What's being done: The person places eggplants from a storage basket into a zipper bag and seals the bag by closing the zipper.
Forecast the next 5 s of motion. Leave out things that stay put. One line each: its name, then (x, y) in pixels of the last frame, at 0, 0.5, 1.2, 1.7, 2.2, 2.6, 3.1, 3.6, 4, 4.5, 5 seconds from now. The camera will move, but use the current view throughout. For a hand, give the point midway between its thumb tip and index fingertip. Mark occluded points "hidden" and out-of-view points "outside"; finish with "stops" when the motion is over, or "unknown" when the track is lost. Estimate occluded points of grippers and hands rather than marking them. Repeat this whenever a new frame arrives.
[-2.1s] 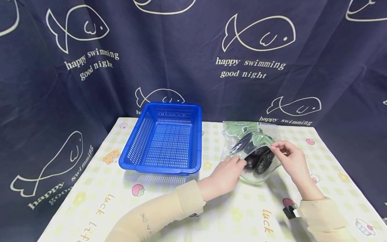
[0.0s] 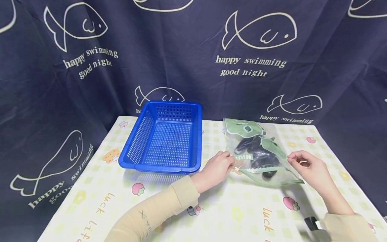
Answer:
left hand: (236, 167) (237, 166) (239, 163) (237, 163) (238, 164) (235, 163) (237, 165) (245, 168) (242, 167) (239, 166) (237, 166)
right hand: (293, 160) (272, 158) (242, 165) (240, 166) (240, 166) (245, 169) (248, 169) (247, 167) (247, 167) (252, 169) (257, 170)

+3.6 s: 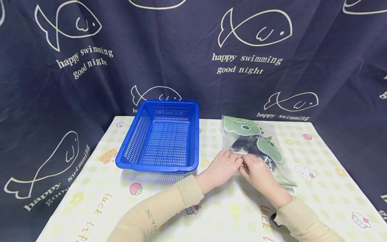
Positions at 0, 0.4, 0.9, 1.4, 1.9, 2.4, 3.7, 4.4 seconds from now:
left hand: (243, 166) (240, 164) (237, 164) (234, 164) (233, 165) stops
right hand: (245, 165) (245, 165) (249, 167) (254, 168) (261, 170) (268, 171) (285, 174) (292, 175)

